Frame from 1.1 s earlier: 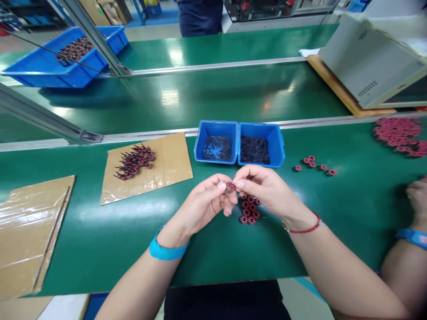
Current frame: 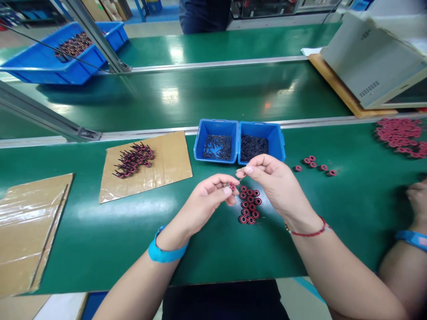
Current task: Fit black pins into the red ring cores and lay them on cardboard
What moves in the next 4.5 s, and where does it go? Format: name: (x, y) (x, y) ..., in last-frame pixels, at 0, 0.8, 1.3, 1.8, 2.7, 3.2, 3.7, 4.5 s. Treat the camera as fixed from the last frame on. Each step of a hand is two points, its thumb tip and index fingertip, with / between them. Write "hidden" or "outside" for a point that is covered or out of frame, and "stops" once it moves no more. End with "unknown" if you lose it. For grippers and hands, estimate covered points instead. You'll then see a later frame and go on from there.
red ring core: (232, 188) (233, 188) (232, 187) (230, 185) (229, 183) (224, 178) (227, 182) (226, 181)
left hand: (235, 187)/(238, 184) (235, 188)/(238, 184) (235, 189)/(237, 183) (233, 187)/(235, 180) (233, 185)/(236, 177) (225, 178)/(229, 170) (229, 183)/(228, 166) (230, 185)/(226, 179)
right hand: (241, 166)/(247, 169) (241, 169)/(245, 173) (237, 171)/(240, 177) (240, 176)/(237, 176) (238, 175)/(235, 175) (233, 178)/(221, 175) (239, 177)/(233, 174) (235, 176)/(234, 178)

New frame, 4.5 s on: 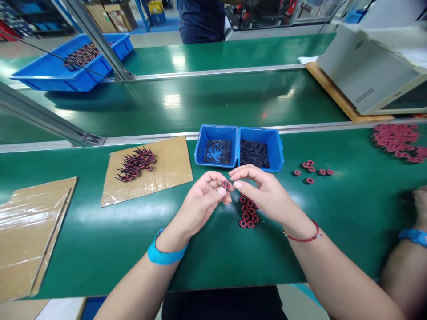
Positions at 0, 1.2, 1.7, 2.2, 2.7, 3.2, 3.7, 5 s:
red ring core: (226, 186) (225, 183) (226, 184) (225, 187) (224, 185) (221, 179) (212, 173) (233, 193)
left hand: (230, 190)/(226, 184) (226, 182)/(226, 180) (228, 184)/(227, 182) (225, 179)/(232, 191) (223, 178)/(231, 188) (220, 177)/(222, 178) (212, 173)/(211, 174) (232, 187)/(235, 189)
right hand: (235, 181)/(234, 183) (242, 177)/(242, 176) (250, 170)/(249, 173) (234, 186)/(227, 183) (243, 172)/(241, 172) (254, 160)/(253, 161) (221, 153)/(220, 155) (246, 174)/(244, 177)

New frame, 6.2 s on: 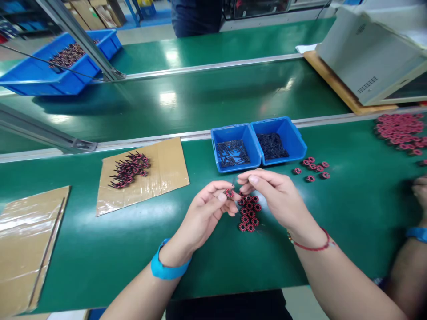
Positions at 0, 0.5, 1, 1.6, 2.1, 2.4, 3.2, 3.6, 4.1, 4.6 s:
red ring core: (228, 195) (229, 194) (230, 195) (221, 185) (219, 183) (224, 194) (227, 197) (226, 191) (179, 180) (151, 173)
small blue bin with a thin layer of black pins: (235, 148) (235, 148) (235, 148) (235, 148) (235, 148) (235, 148) (235, 148) (235, 148) (232, 148) (216, 146)
small blue bin with a heap of black pins: (278, 140) (278, 140) (278, 140) (278, 140) (278, 140) (278, 140) (278, 140) (278, 140) (278, 142) (262, 147)
black pin: (235, 184) (227, 186) (229, 187) (220, 179) hidden hidden hidden (224, 182) hidden hidden
black pin: hidden hidden hidden hidden (229, 163) (235, 189) (235, 187) (234, 196) hidden hidden
left hand: (228, 193)/(233, 188) (232, 196)/(229, 189) (233, 198)/(230, 190) (223, 187)/(220, 181) (219, 185)/(221, 180) (223, 188)/(229, 192) (227, 189)/(232, 195) (227, 194)/(233, 183) unknown
right hand: (247, 177)/(239, 179) (247, 178)/(244, 178) (247, 185)/(241, 182) (231, 160)/(226, 157) (232, 154)/(230, 159) (243, 174)/(246, 176) (242, 183)/(240, 184) (258, 167)/(248, 163) (253, 160)/(254, 153) (257, 154)/(251, 146)

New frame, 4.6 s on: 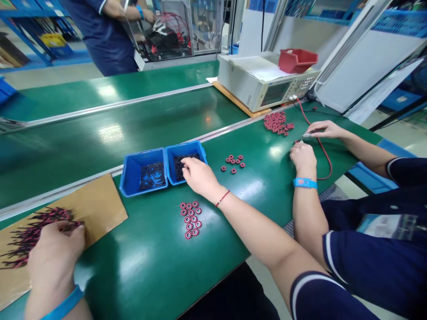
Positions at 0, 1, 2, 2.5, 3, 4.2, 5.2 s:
red ring core: (183, 206) (179, 205) (160, 211) (163, 210) (156, 209) (160, 214) (156, 209)
black pin: hidden hidden hidden hidden (174, 198) (168, 210) (162, 204)
left hand: (91, 227)/(66, 232) (181, 209)/(181, 204) (166, 211)/(163, 208) (162, 212)/(166, 209) (153, 207)/(163, 205) (156, 209)/(165, 214) (154, 206)/(158, 208)
right hand: (184, 168)/(181, 162) (183, 169)/(178, 172) (169, 201)/(170, 206) (165, 209)/(167, 207) (173, 192)/(176, 193) (168, 205)/(169, 208) (170, 197)/(168, 200)

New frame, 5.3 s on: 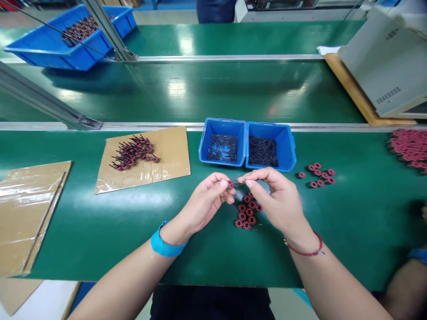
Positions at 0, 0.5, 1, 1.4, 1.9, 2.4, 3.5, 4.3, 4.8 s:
left hand: (230, 180)/(228, 184) (231, 181)/(229, 184) (230, 181)/(229, 185) (232, 184)/(234, 183) (230, 184)/(236, 180) (233, 187)/(238, 182) (235, 189)/(233, 187) (229, 180)/(233, 183) (227, 179)/(232, 184)
right hand: (248, 180)/(244, 183) (247, 181)/(243, 184) (247, 181)/(243, 183) (243, 182)/(243, 185) (245, 183)/(241, 182) (242, 182)/(240, 186) (242, 185)/(241, 191) (253, 178)/(250, 178) (258, 174)/(256, 176)

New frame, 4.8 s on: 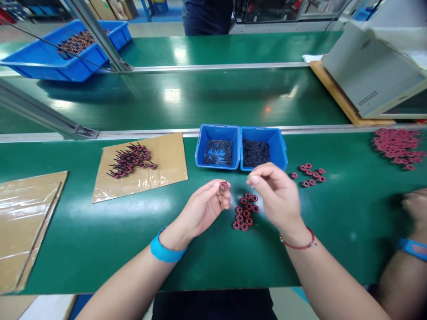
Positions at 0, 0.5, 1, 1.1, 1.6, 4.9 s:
red ring core: (223, 187) (188, 169) (195, 171) (198, 171) (226, 191) hidden
black pin: hidden hidden (210, 148) (212, 148) (237, 183) hidden
left hand: (222, 183)/(228, 187) (187, 165)/(189, 167) (193, 168)/(194, 170) (197, 169)/(198, 172) (223, 188)/(225, 187) unknown
right hand: (251, 177)/(249, 179) (207, 157)/(209, 151) (216, 152)/(215, 153) (219, 151)/(217, 150) (240, 180)/(234, 180) (246, 182)/(240, 184)

